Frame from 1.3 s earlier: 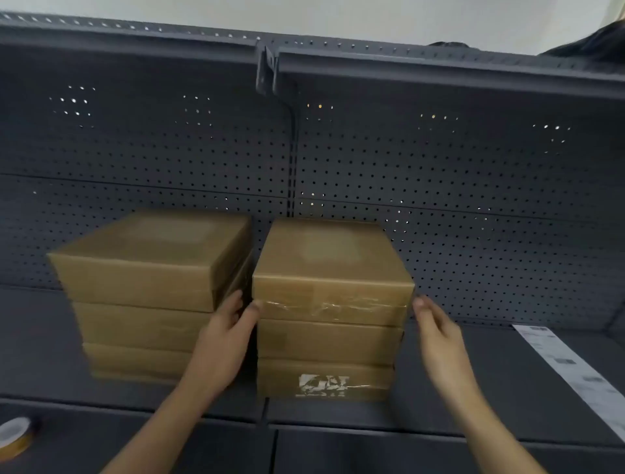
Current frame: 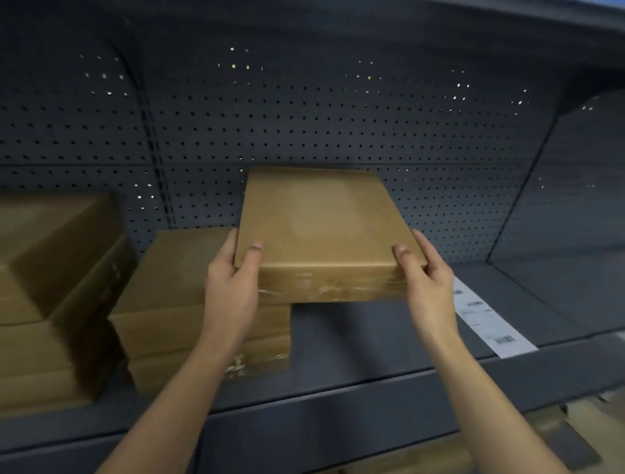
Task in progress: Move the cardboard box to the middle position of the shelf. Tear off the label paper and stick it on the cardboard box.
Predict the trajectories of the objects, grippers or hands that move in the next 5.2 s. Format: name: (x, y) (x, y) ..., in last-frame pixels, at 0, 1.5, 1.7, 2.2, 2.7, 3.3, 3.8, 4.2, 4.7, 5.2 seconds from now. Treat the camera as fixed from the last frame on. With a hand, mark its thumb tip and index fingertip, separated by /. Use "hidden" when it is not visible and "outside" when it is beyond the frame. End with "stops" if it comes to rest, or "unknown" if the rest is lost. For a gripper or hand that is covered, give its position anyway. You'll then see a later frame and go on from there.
brown taped cardboard box: (327, 233) (380, 294) stops
white barcode shipping label: (496, 332) (496, 332) (496, 332) (496, 332) (487, 329) (497, 343) (501, 344) (492, 329) (497, 322) (506, 325)
strip of labels on backing paper: (478, 313) (478, 313) (478, 313) (478, 313) (467, 300) (476, 309) (475, 310) (472, 293) (478, 282) (482, 281)
left hand: (256, 237)/(236, 217) (345, 311)/(327, 293) (363, 304)/(356, 283) (481, 318)/(483, 321) (500, 334)/(471, 323) (503, 348)/(475, 326) (501, 344)/(479, 329) (488, 329)/(464, 309) (480, 303)/(480, 298) (487, 304)/(494, 300)
right hand: (398, 245)/(409, 228) (428, 302)/(430, 289) (458, 304)/(452, 298) (498, 316)/(506, 324) (489, 317)/(488, 309) (484, 321)/(487, 310) (486, 324)/(486, 296) (492, 307)/(495, 282) (501, 297)/(501, 279) (500, 297)/(492, 283)

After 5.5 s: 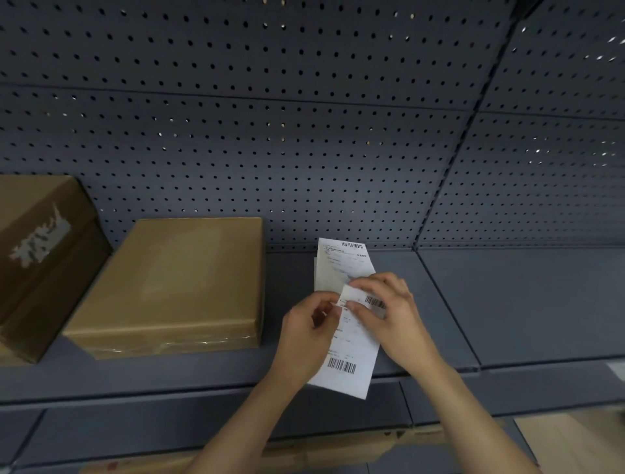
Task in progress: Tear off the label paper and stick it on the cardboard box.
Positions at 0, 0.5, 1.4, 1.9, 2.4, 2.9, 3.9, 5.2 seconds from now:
white barcode shipping label: (350, 342) (347, 350) (343, 359) (345, 354) (375, 350) (344, 333) (383, 278) (415, 201)
strip of labels on backing paper: (346, 276) (345, 278) (346, 282) (344, 281) (346, 275) (343, 276) (333, 292) (345, 325)
left hand: (336, 309)/(342, 303) (338, 311)/(348, 301) (343, 310)/(352, 302) (342, 307)/(350, 300) (344, 291)/(351, 311) (338, 290)/(343, 304) (317, 301)/(324, 311) (316, 323)/(319, 335)
right hand: (348, 303)/(345, 283) (348, 310)/(344, 293) (349, 311)/(351, 303) (350, 307)/(350, 298) (356, 306)/(357, 302) (374, 290)/(374, 288) (425, 253)/(421, 247) (474, 184)/(470, 178)

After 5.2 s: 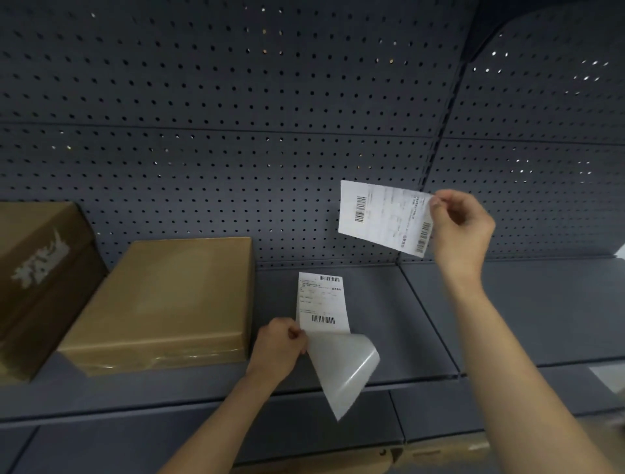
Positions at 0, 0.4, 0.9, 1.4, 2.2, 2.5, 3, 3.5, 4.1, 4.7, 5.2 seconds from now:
white barcode shipping label: (386, 218) (338, 268) (295, 329) (182, 304) (137, 259) (151, 264) (157, 266) (161, 267) (161, 267) (169, 279) (166, 277)
left hand: (302, 335)/(304, 347) (286, 327)/(291, 334) (243, 309)/(253, 312) (166, 294)/(173, 299) (120, 269)/(122, 266) (136, 283)/(138, 271) (145, 294)/(145, 275) (147, 308)/(145, 278) (145, 302)/(152, 264) (157, 285)/(141, 256) (164, 253)/(143, 247)
right hand: (437, 202)/(433, 197) (373, 229)/(367, 223) (302, 270)/(293, 266) (209, 250)/(205, 211) (177, 265)/(175, 260) (176, 277)/(182, 266) (179, 293)/(185, 270) (184, 303)/(189, 271) (186, 300)/(189, 258) (189, 285)/(211, 249) (203, 252)/(224, 246)

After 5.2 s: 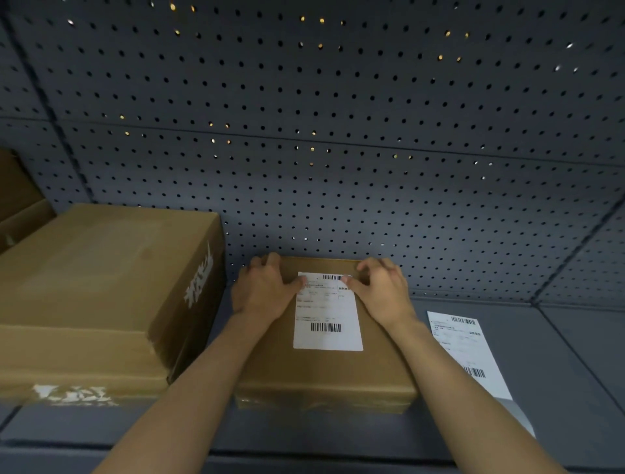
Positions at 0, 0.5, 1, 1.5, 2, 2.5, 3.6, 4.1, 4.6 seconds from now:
left hand: (305, 276)/(277, 265) (295, 271)/(278, 262) (279, 291)/(255, 268) (269, 289)/(254, 269) (267, 289)/(252, 271) (266, 290)/(253, 270) (267, 289)/(254, 271) (268, 289)/(252, 271) (259, 330)/(247, 311)
right hand: (342, 278)/(357, 271) (348, 273)/(356, 272) (315, 343)/(300, 324) (301, 291)/(296, 266) (289, 327)/(288, 293) (294, 314)/(292, 287) (317, 311)/(314, 284) (344, 278)/(344, 259) (386, 338)/(382, 318)

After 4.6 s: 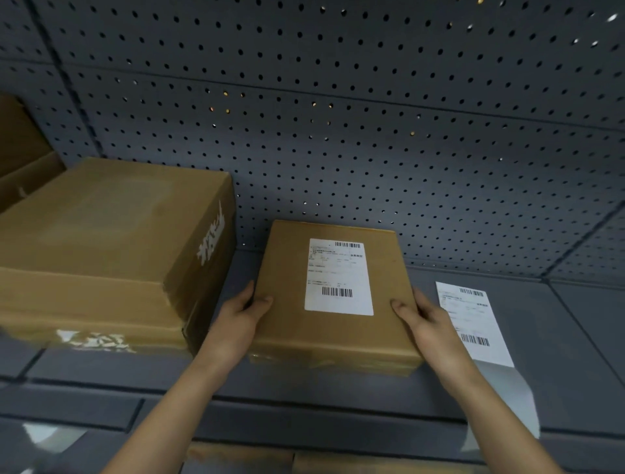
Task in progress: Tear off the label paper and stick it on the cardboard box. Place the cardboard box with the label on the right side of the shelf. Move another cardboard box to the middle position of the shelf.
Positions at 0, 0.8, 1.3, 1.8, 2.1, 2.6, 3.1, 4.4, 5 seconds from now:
brown taped cardboard box: (334, 295) (439, 308) outside outside outside outside outside outside outside
white barcode shipping label: (338, 276) (460, 292) outside outside outside outside outside outside outside
left hand: (271, 290)/(258, 272) (363, 294)/(360, 262) outside outside outside outside outside outside outside
right hand: (395, 303)/(392, 285) (530, 341)/(531, 310) outside outside outside outside outside (608, 417)/(569, 392) outside

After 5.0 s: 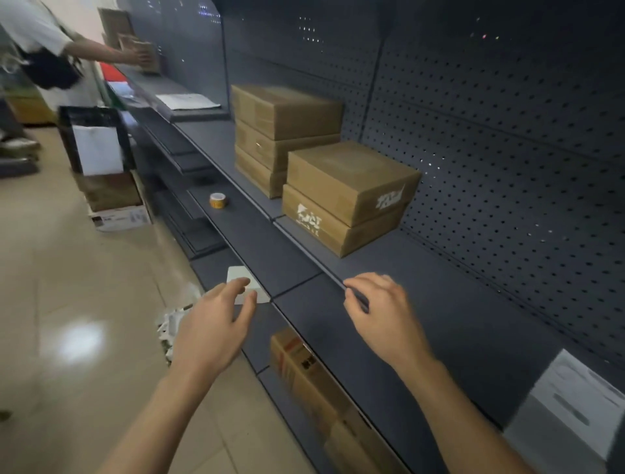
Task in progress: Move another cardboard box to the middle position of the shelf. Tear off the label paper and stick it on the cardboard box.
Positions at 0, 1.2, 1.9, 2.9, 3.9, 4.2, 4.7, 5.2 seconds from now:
brown taped cardboard box: (352, 181) (338, 174) (404, 207) (453, 279) stops
strip of labels on backing paper: (564, 425) (564, 425) (564, 425) (564, 425) (564, 425) (566, 433) (616, 427) (623, 419)
left hand: (252, 291)/(250, 281) (303, 150)/(304, 149) (361, 180)/(356, 172) (410, 259)/(404, 248) (579, 376)/(589, 385) (579, 403)/(586, 412) (606, 389)/(606, 394) (618, 405)/outside
right hand: (350, 293)/(346, 283) (360, 181)/(386, 174) (436, 230)/(474, 225) (498, 315)/(525, 307) (611, 446)/outside (601, 462)/(617, 450) outside outside

